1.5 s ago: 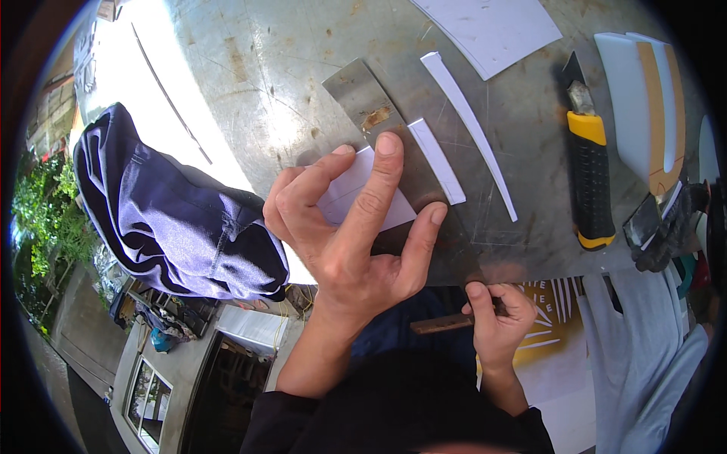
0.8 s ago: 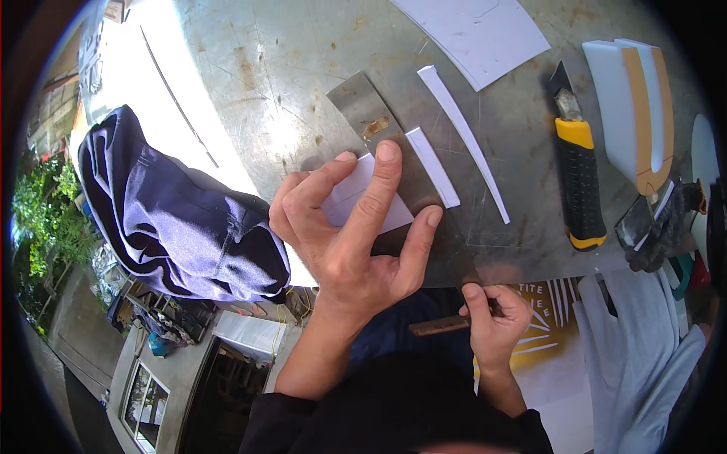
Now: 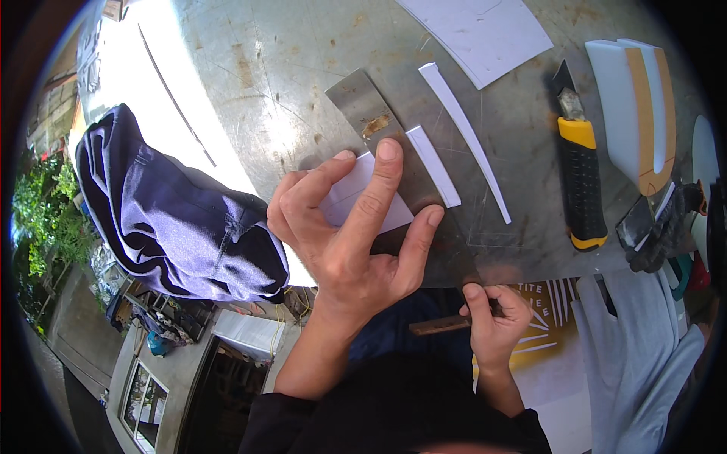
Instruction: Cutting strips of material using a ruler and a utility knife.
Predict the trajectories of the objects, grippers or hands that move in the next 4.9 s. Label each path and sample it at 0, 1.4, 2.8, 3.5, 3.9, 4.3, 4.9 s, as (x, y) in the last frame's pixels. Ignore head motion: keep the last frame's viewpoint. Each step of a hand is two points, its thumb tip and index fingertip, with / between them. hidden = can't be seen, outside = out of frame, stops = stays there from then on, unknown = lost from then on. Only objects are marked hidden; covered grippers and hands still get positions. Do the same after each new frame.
yellow and black utility knife: (578, 161) (578, 161) (578, 161) (578, 161) (557, 135) (541, 214) (442, 209)
steel try square ruler: (418, 202) (424, 200) (429, 196) (441, 200) (450, 214) (443, 212) (432, 207)
left hand: (428, 212)/(392, 147) (428, 205)/(393, 144) (415, 219)/(422, 162) (430, 237)/(421, 167) (427, 251)/(428, 169) (433, 261)/(426, 173) (434, 257)/(429, 174)
right hand: (467, 283)/(470, 296) (480, 285)/(495, 288) (423, 230)/(433, 179) (485, 217)/(494, 182) (545, 184)/(587, 159) (522, 244)/(564, 205) (455, 236)/(461, 165)

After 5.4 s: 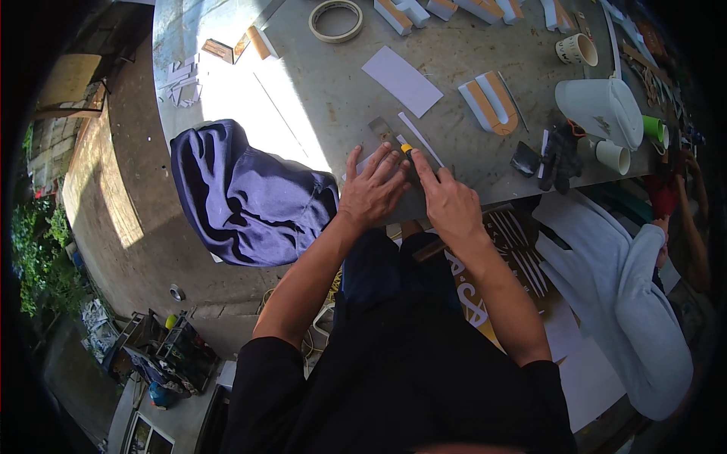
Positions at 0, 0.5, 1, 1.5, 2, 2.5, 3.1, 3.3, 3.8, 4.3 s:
left hand: (407, 188)/(405, 165) (403, 174)/(406, 161) (401, 168)/(403, 160) (402, 168)/(402, 161) (401, 168)/(401, 161) (401, 168)/(401, 162) (396, 170)/(399, 163) (399, 171)/(400, 164) (407, 174)/(402, 167) (406, 171)/(405, 165)
right hand: (428, 190)/(418, 151) (429, 184)/(415, 149) (428, 187)/(415, 149) (430, 191)/(416, 151) (432, 193)/(417, 153) (433, 194)/(418, 154) (423, 196)/(428, 164) (427, 194)/(421, 159) (432, 202)/(426, 163) (437, 193)/(436, 167)

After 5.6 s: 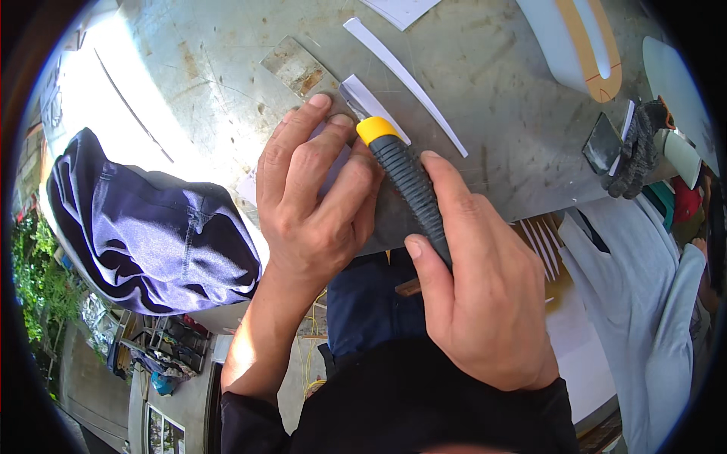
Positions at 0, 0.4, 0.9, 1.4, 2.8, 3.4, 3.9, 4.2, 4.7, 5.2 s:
yellow and black utility knife: (403, 173) (517, 159) (524, 127) (524, 127) (444, 138) (400, 132) (406, 138) (405, 140) (408, 145) (419, 166)
steel try square ruler: (384, 182) (391, 169) (388, 179) (385, 169) (400, 163) (399, 165) stops
left hand: (370, 161)/(361, 149) (375, 162)/(369, 146) (367, 165)/(363, 145) (370, 160)/(361, 143) (373, 139)/(368, 128) (379, 140)/(372, 132) (373, 142)/(371, 132) unknown
right hand: (420, 251)/(434, 165) (503, 215)/(537, 158) (480, 227)/(511, 198) (399, 213)/(401, 177) (468, 196)/(495, 126) (438, 191)/(420, 106) (446, 206)/(411, 117) (446, 208)/(413, 122) (445, 209)/(411, 128) (451, 228)/(427, 150)

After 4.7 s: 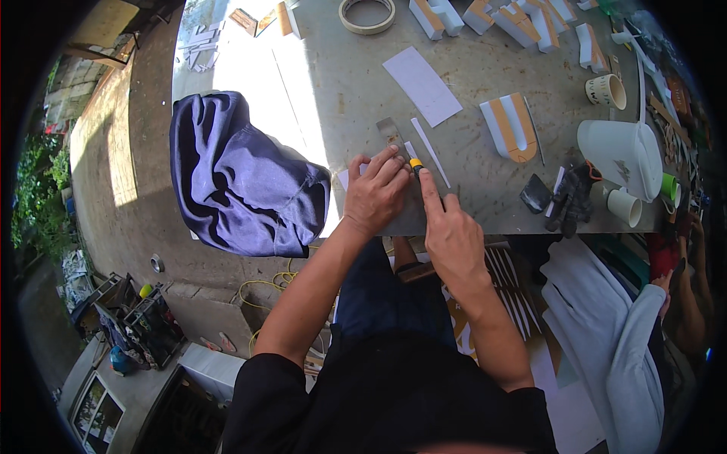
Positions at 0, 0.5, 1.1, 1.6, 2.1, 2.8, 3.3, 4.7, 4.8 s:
yellow and black utility knife: (424, 180) (427, 193) (434, 210) (444, 213) (421, 170) (424, 180) (430, 197) (420, 169) (422, 176)
right hand: (437, 216)/(427, 171) (439, 230)/(432, 183) (444, 244)/(440, 201) (452, 246)/(449, 206) (435, 204)/(425, 159) (436, 213)/(426, 168) (440, 235)/(435, 189) (434, 203)/(424, 159) (438, 210)/(426, 165)

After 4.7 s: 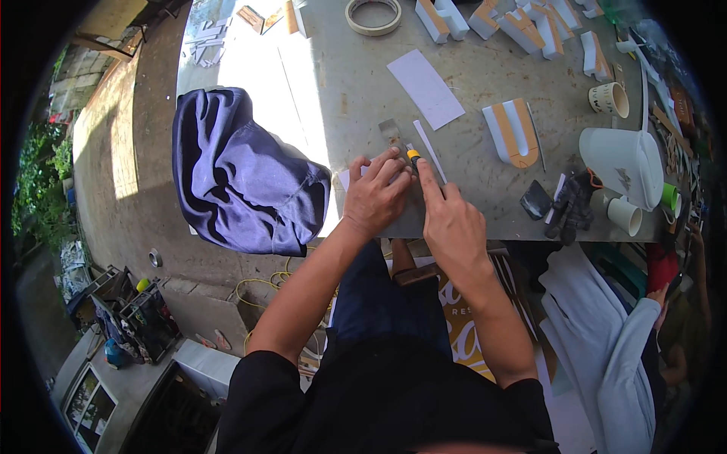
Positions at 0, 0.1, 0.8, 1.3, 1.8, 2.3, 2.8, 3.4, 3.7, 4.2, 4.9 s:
yellow and black utility knife: (420, 171) (422, 178) (434, 203) (446, 231) (420, 165) (428, 186) (442, 224) (420, 165) (424, 179) (443, 223) (417, 164)
right hand: (434, 206)/(425, 161) (437, 213)/(427, 167) (444, 239)/(436, 194) (453, 259)/(449, 220) (437, 194)/(426, 152) (440, 222)/(432, 175) (453, 255)/(446, 213) (436, 193)/(427, 152) (438, 212)/(430, 167) (451, 255)/(447, 213) (434, 193)/(425, 153)

